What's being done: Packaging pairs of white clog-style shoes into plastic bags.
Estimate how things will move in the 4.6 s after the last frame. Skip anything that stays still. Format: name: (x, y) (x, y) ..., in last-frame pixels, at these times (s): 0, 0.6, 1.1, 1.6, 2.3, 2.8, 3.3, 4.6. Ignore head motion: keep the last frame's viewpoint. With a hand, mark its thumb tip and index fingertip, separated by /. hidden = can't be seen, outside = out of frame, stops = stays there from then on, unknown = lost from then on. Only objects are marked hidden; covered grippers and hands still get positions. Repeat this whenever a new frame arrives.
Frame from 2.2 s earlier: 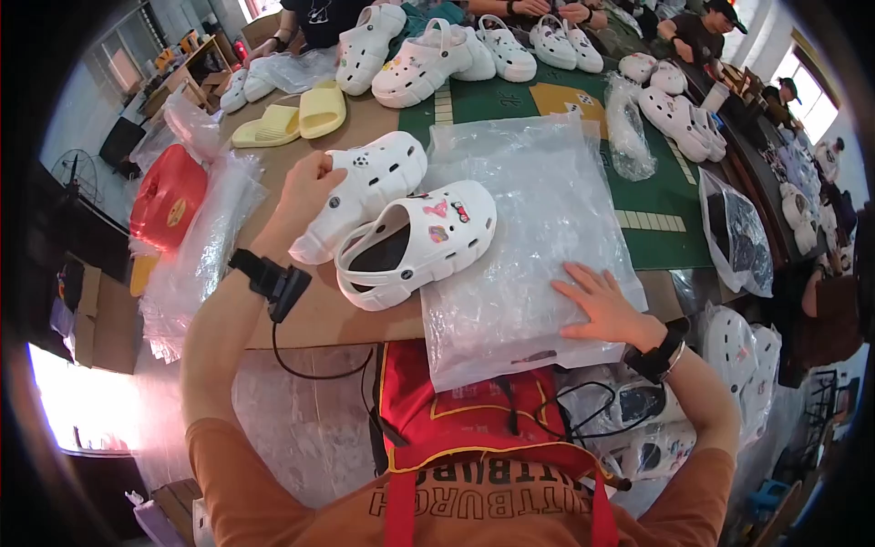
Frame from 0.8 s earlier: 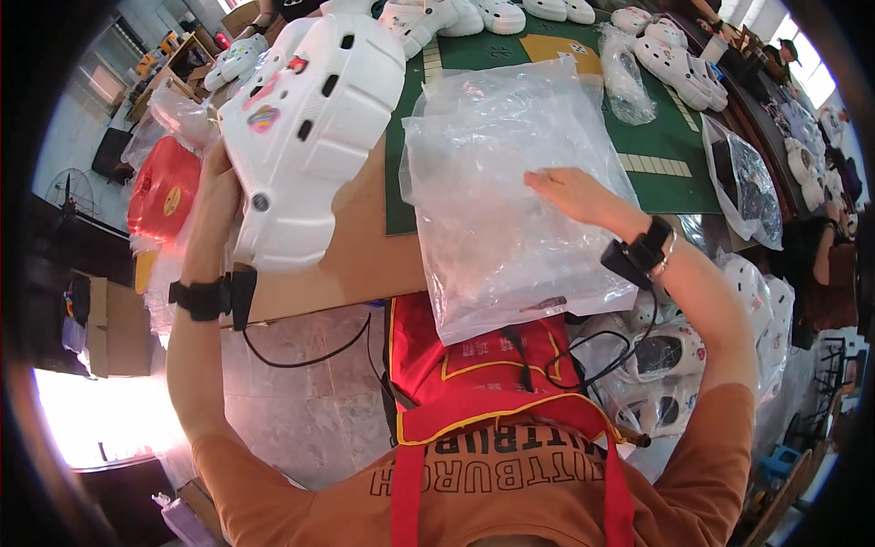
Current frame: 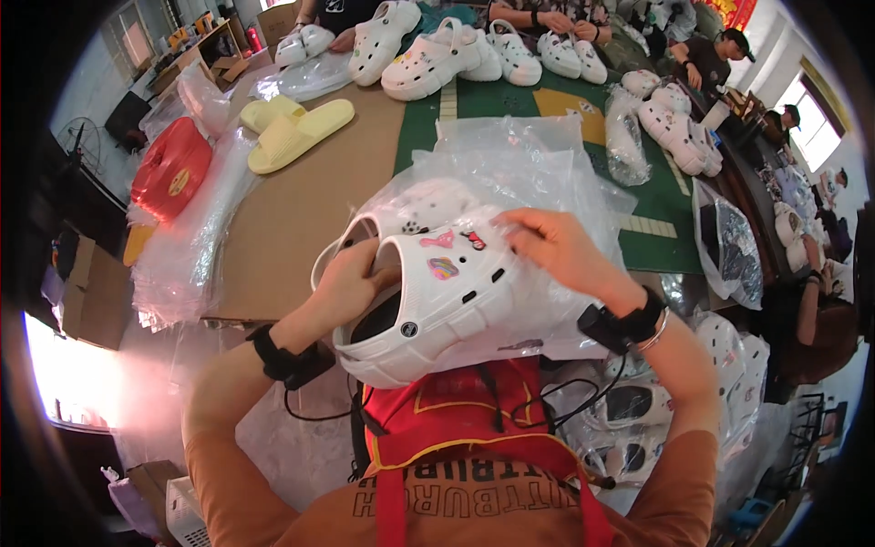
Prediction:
pair of white clogs with pink charms: (427, 280) (449, 235) (451, 193) (460, 189) (449, 173) (440, 174) (437, 174) (453, 138)
clear plastic bag: (485, 226) (457, 229) (436, 212) (439, 211) (426, 206) (423, 209) (430, 206) (447, 135)
left hand: (399, 272)/(395, 255) (426, 297)/(424, 263) (437, 213)/(426, 192) (449, 200)/(435, 184) (435, 199)/(419, 166) (277, 277)/(279, 264) (369, 267)/(366, 216) (457, 168)/(475, 135)
right hand: (512, 236)/(498, 223) (396, 330)/(369, 322) (398, 323)/(371, 291) (464, 301)/(491, 262) (491, 316)/(483, 295) (494, 323)/(473, 263) (455, 300)/(444, 291) (471, 114)/(474, 100)

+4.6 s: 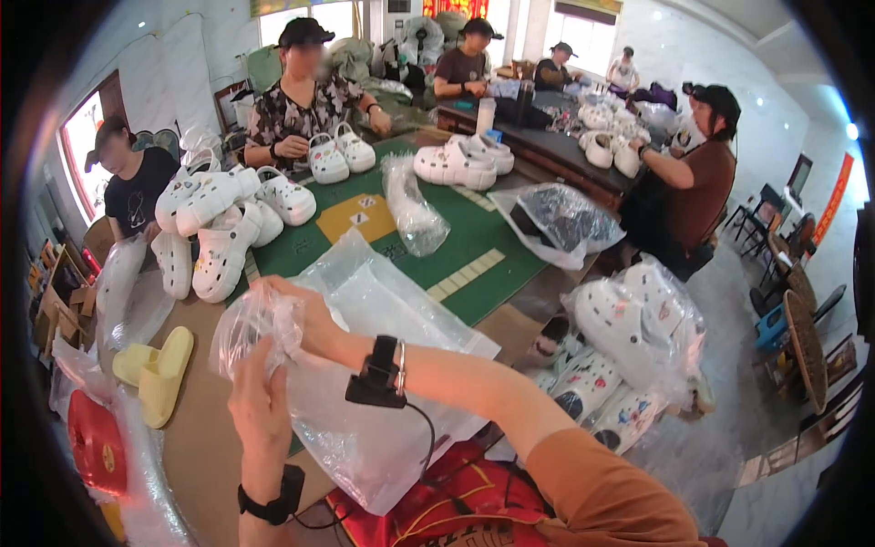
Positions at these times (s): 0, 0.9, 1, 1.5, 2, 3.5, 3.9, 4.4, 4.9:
pair of white clogs with pink charms: (267, 332) (299, 367) (297, 362) (299, 368) (280, 338) (544, 339) (526, 367) (535, 315) (538, 276)
clear plastic bag: (260, 335) (303, 380) (302, 379) (307, 383) (282, 345) (552, 348) (530, 378) (534, 324) (536, 278)
frosted plastic bag with handle slot: (383, 390) (383, 390) (383, 390) (383, 390) (383, 390) (379, 380) (373, 365) (380, 374) (378, 374)
left hand: (276, 370)/(270, 339) (305, 468)/(260, 437) (317, 456)/(284, 420) (359, 466)/(353, 447) (398, 481)/(383, 448) (378, 462)/(363, 432) (358, 451)/(353, 427) stops
right hand: (264, 309)/(261, 291) (359, 387)/(354, 405) (345, 402)/(343, 420) (331, 417)/(327, 436) (290, 366)/(285, 369) (595, 379)/(579, 375) (562, 397)/(545, 394) (565, 348)/(549, 343) (567, 295)/(557, 298)

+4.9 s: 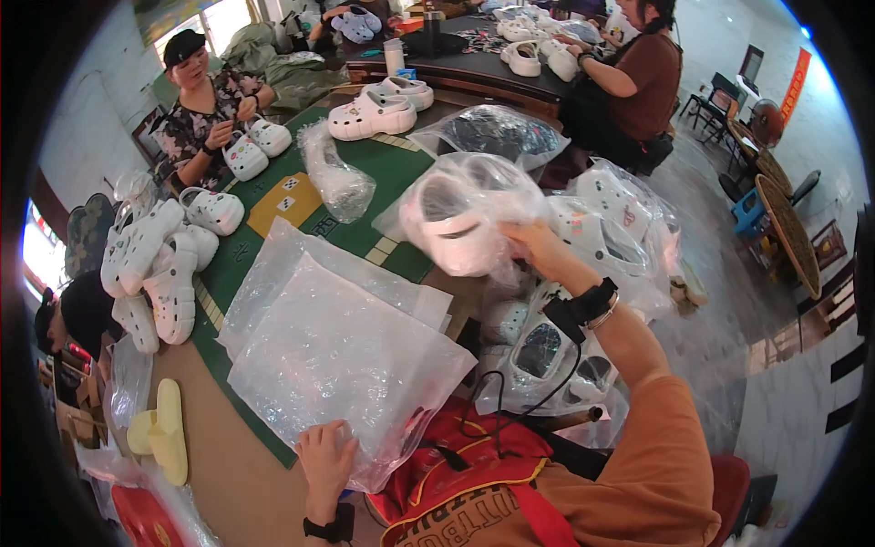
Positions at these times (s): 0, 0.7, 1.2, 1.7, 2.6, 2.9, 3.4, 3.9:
pair of white clogs with pink charms: (472, 212) (449, 204) stops
clear plastic bag: (469, 216) (449, 209) stops
pair of white clogs with purple charms: (139, 243) (139, 243) (139, 243) (139, 243) (138, 249) (145, 246) (143, 256) (102, 241)
left hand: (354, 445)/(339, 427) (360, 444)/(343, 424) (313, 452)/(295, 425) (235, 452)/(216, 437) (238, 457)/(220, 442) stops
right hand: (506, 227)/(497, 232) (463, 333)/(453, 342) (339, 394)/(328, 384) (137, 288)/(143, 272) (140, 264)/(157, 238) (138, 236)/(140, 212) (132, 248)/(133, 218) (78, 192)/(79, 181)

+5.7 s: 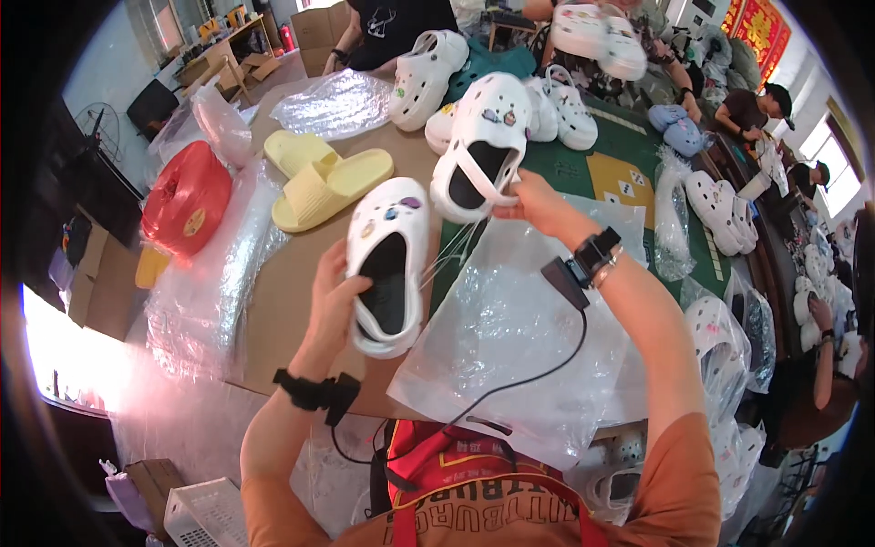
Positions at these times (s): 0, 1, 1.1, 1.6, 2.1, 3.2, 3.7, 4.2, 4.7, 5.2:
pair of white clogs with purple charms: (435, 205) (367, 283) (367, 283) (367, 283) (367, 283) (365, 288) (368, 288) (370, 282) (367, 288) (372, 299)
frosted plastic bag with handle slot: (513, 335) (527, 325) (531, 327) (538, 315) (538, 320) (532, 317) (528, 289) stops
left hand: (364, 283)/(353, 242) (388, 321)/(389, 283) (467, 392)/(488, 352) (503, 383)/(514, 365) (546, 363)/(540, 356) (368, 298)/(339, 271) (372, 306)/(344, 245) (370, 285)/(359, 252) (367, 287)/(358, 260) (408, 323)/(399, 237)
right hand: (503, 181)/(494, 173) (590, 347)/(595, 312) (579, 365)/(584, 324) (542, 421)/(529, 386) (588, 404)/(567, 390) (605, 433)/(593, 416) (582, 372)/(581, 356) (558, 310)/(548, 282) (598, 269)/(613, 245) (617, 269)/(597, 261)

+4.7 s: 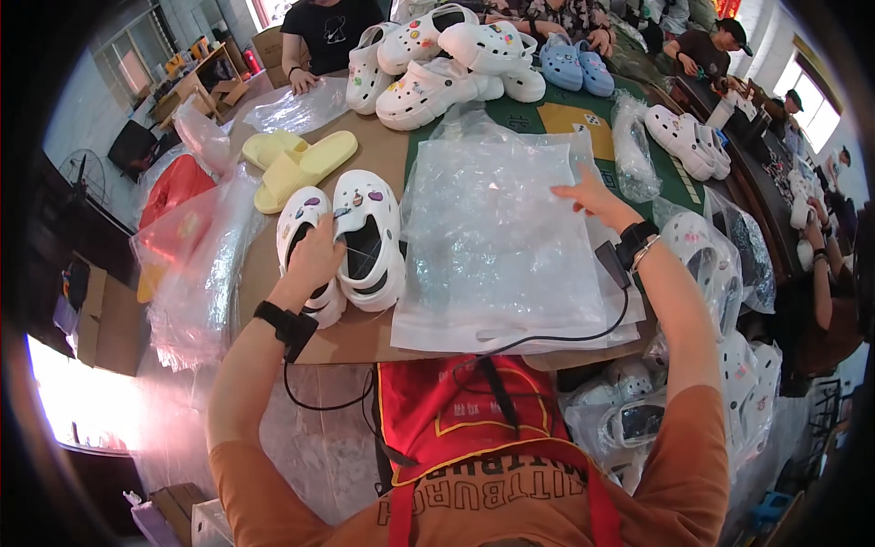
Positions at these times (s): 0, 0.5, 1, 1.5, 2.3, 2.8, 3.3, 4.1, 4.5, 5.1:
pair of white clogs with yellow charms: (432, 92) (432, 92) (432, 92) (432, 92) (432, 92) (432, 92) (432, 92) (444, 89) (396, 65) (371, 44)
clear plastic bag: (499, 185) (514, 196) (575, 222) (526, 232) (533, 285) (534, 267) (510, 242) stops
left hand: (341, 242)/(330, 221) (367, 242)/(349, 166) (435, 274)/(463, 255) (539, 318)/(527, 272) (522, 279)/(555, 232) (502, 277)/(510, 231) (398, 174)/(418, 138) (433, 93)/(423, 69) (376, 68)/(371, 45) outside
right hand: (556, 191)/(571, 173) (564, 175)/(545, 174) (622, 183)/(613, 176) (546, 260)/(569, 207) (560, 215)/(545, 215) (594, 205)/(591, 188) (547, 272)/(540, 240) (549, 273)/(542, 243) (547, 268)/(540, 237) (546, 261)/(542, 229)

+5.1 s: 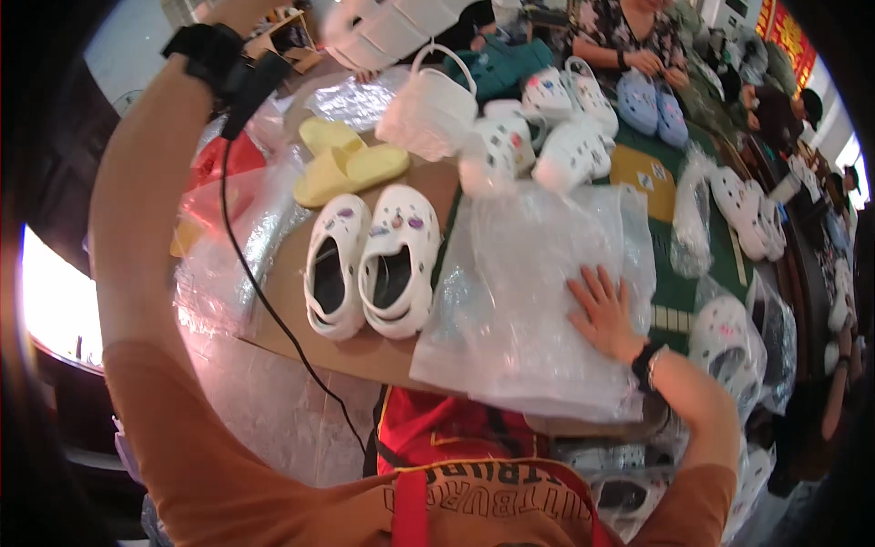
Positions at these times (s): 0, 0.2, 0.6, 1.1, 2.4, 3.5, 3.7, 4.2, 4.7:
pair of white clogs with yellow charms: (413, 68) (419, 108) (621, 260) (556, 283) (521, 298) (566, 333) stops
clear plastic bag: (540, 294) (540, 294) (540, 294) (540, 294) (608, 381) (600, 295) (584, 311) (637, 302) (720, 260)
left hand: outside outside (529, 210)/(575, 149) (485, 288)/(504, 279) (486, 320)/(502, 267) (491, 232)/(494, 257) (514, 241)/(517, 226) (546, 228)/(674, 223) (685, 148)/(701, 102)
right hand: (572, 319)/(575, 284) (569, 310)/(568, 275) (654, 257)/(618, 261) (664, 267)/(648, 273) (673, 334)/(661, 324) (781, 305)/(777, 288) (734, 319)/(727, 284) (811, 259)/(796, 238) unknown

